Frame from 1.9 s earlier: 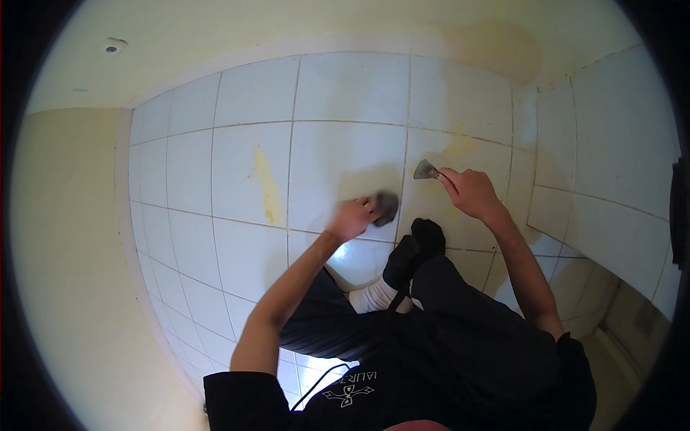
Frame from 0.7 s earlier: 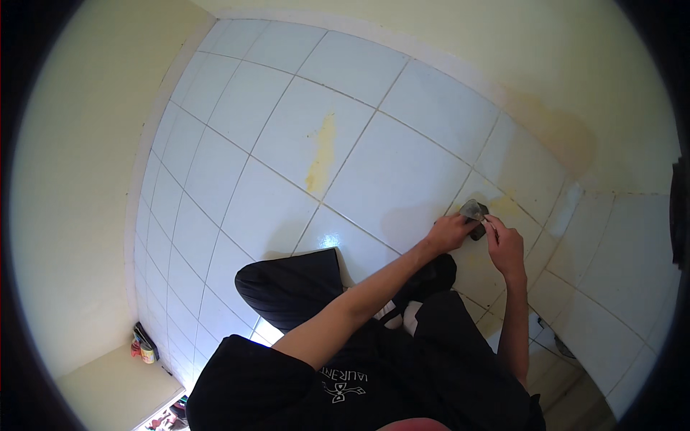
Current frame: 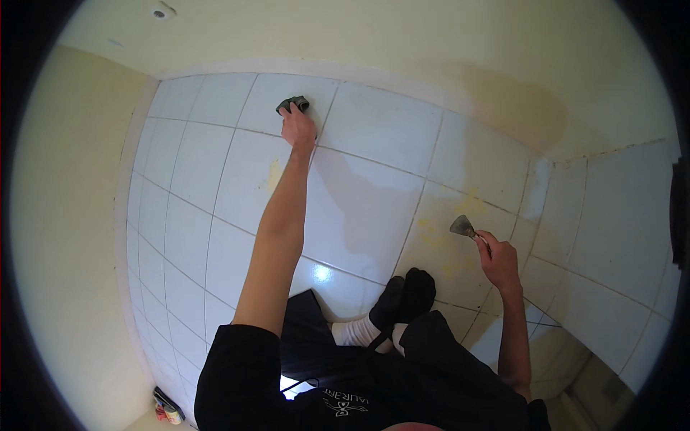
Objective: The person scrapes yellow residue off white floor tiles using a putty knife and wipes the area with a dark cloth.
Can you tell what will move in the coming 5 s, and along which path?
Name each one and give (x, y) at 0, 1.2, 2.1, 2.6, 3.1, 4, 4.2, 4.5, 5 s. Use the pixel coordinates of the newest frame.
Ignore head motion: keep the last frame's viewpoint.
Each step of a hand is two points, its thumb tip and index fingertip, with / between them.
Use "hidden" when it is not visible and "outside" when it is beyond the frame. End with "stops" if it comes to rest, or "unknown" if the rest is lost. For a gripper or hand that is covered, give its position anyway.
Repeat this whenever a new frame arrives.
dark gray cloth: (292, 106) (309, 101) (408, 120) (519, 228) (528, 237) (484, 315) (505, 240) (465, 226) (502, 298)
metal putty knife: (470, 232) (469, 224) (574, 169) (580, 183) (569, 168) (557, 166) (561, 176) (553, 175) (553, 190)
left hand: (300, 116)/(294, 107) (321, 108)/(312, 95) (415, 134)/(405, 117) (516, 225)/(515, 223) (524, 246)/(526, 237) (474, 311)/(490, 317) (482, 248)/(509, 241) (456, 236)/(462, 231) (493, 303)/(506, 295)
right hand: (478, 240)/(478, 235) (479, 232)/(479, 228) (579, 183)/(573, 178) (585, 196)/(579, 191) (576, 180)/(570, 177) (564, 181)/(559, 177) (566, 190)/(562, 185) (558, 184)/(550, 181) (559, 205)/(554, 198)

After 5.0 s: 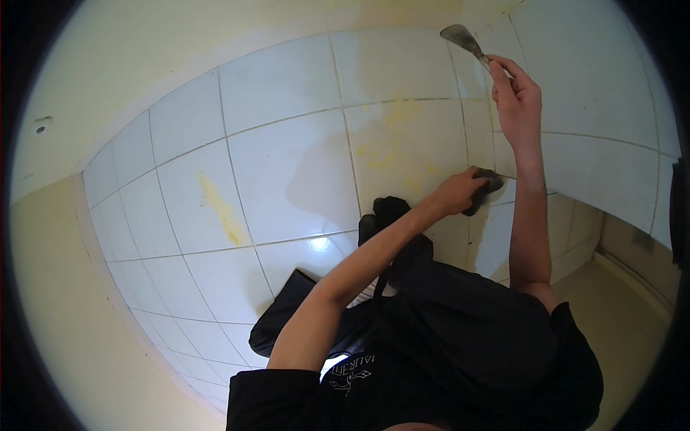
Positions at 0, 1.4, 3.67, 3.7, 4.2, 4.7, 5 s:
dark gray cloth: (484, 186) (418, 157) (220, 283) stops
metal putty knife: (477, 52) (443, 75) (314, 203) (314, 202) (306, 191) (307, 198) (315, 204)
left hand: (477, 195)/(487, 182) (414, 151)/(407, 137) (232, 285)/(219, 284) stops
right hand: (492, 65)/(483, 60) (451, 94)/(449, 99) (329, 197)/(312, 197) (329, 195)/(313, 195) (325, 184)/(303, 186) (338, 191)/(308, 190) (353, 200)/(320, 198)

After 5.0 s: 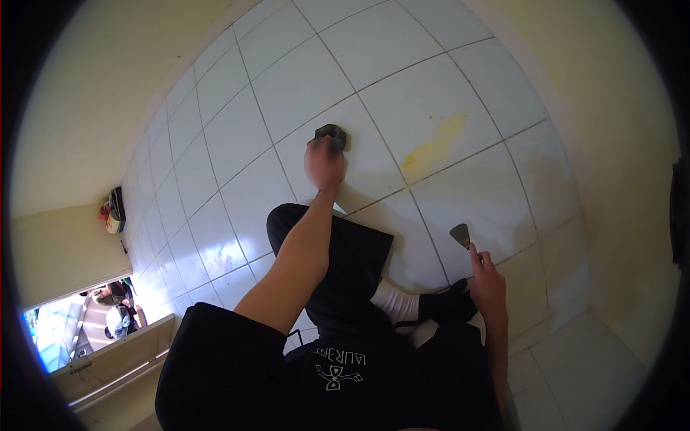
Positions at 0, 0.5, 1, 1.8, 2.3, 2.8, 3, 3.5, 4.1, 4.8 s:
metal putty knife: (466, 242) (467, 246) (476, 237) (487, 226) (478, 208) (447, 197) (449, 198) (468, 163) (459, 155) (461, 156)
right hand: (479, 276)/(474, 247) (477, 273)/(474, 249) (476, 254)/(482, 261) (485, 240)/(486, 253) (479, 220)/(484, 233) (456, 211)/(457, 222) (461, 210)/(470, 217) (475, 192)/(473, 164) (459, 190)/(465, 160) (461, 189)/(467, 159)

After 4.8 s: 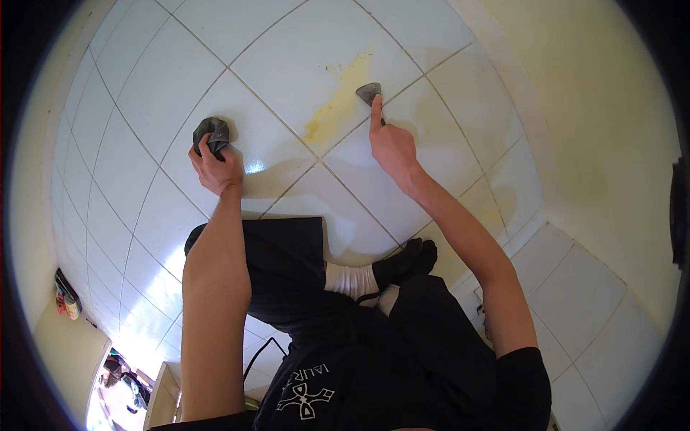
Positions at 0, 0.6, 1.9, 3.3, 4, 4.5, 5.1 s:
metal putty knife: (374, 100) (390, 101) (372, 105) (363, 96) (360, 114) (362, 115) (364, 118)
right hand: (382, 137)/(382, 102) (404, 112)/(399, 105) (379, 132)/(379, 134) (383, 121)/(379, 124) (370, 152)/(368, 138) (374, 149)/(371, 142) (381, 153)/(375, 135)

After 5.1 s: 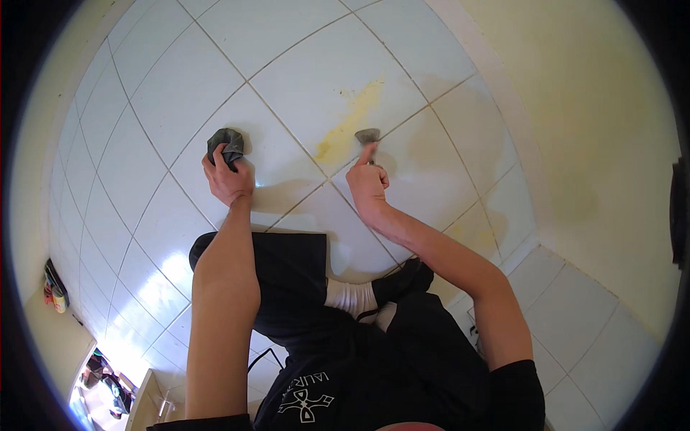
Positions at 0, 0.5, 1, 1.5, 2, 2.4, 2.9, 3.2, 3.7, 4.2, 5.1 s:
dark gray cloth: (225, 148) (223, 149) (229, 145) (239, 143) (239, 143) (237, 132) (226, 133) (232, 136) (236, 146) (239, 148) (270, 127)
metal putty knife: (369, 142) (371, 142) (374, 136) (372, 146) (364, 125) (376, 124) (365, 124) (367, 124) (374, 137) (382, 139) (389, 125)
left hand: (234, 160)/(224, 145) (232, 161)/(223, 146) (236, 159)/(228, 141) (231, 162)/(238, 142) (229, 160)/(238, 142) (228, 147)/(238, 129) (225, 145)/(227, 127) (229, 148)/(232, 131) (232, 163)/(237, 142) (234, 164)/(241, 146) (252, 139)/(278, 120)
right hand: (383, 176)/(378, 159) (387, 170)/(380, 145) (389, 171)/(384, 144) (385, 177)/(379, 147) (361, 156)/(371, 124) (359, 150)/(384, 132) (352, 142)/(372, 133) (353, 146)/(374, 135) (364, 148)/(380, 137) (368, 155)/(386, 147) (377, 141)/(393, 135)

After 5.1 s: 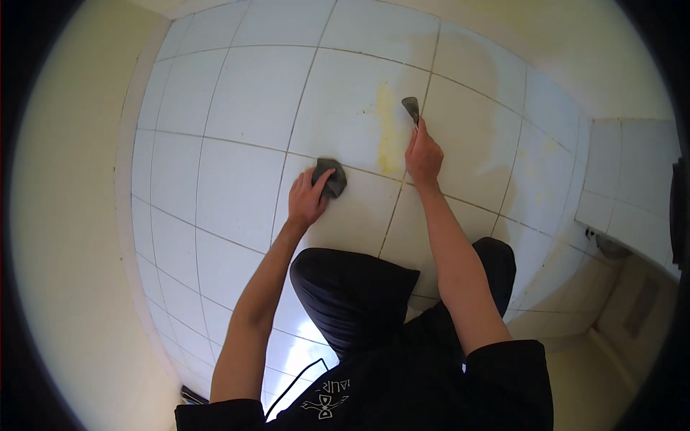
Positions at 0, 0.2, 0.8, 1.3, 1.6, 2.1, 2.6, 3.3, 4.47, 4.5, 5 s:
dark gray cloth: (329, 178) (333, 150) stops
metal putty knife: (414, 114) (412, 118) (408, 118) (410, 142) (405, 125) (408, 130) (400, 131) (402, 149) (397, 140) (399, 146) (396, 139)
left hand: (321, 195)/(331, 169) (336, 170)/(333, 141) stops
right hand: (415, 133)/(422, 120) (412, 135)/(420, 121) (418, 137)/(414, 118) (414, 158)/(411, 138) (415, 146)/(411, 122) (416, 152)/(412, 129) (409, 155)/(404, 130) (403, 161)/(406, 142) stops

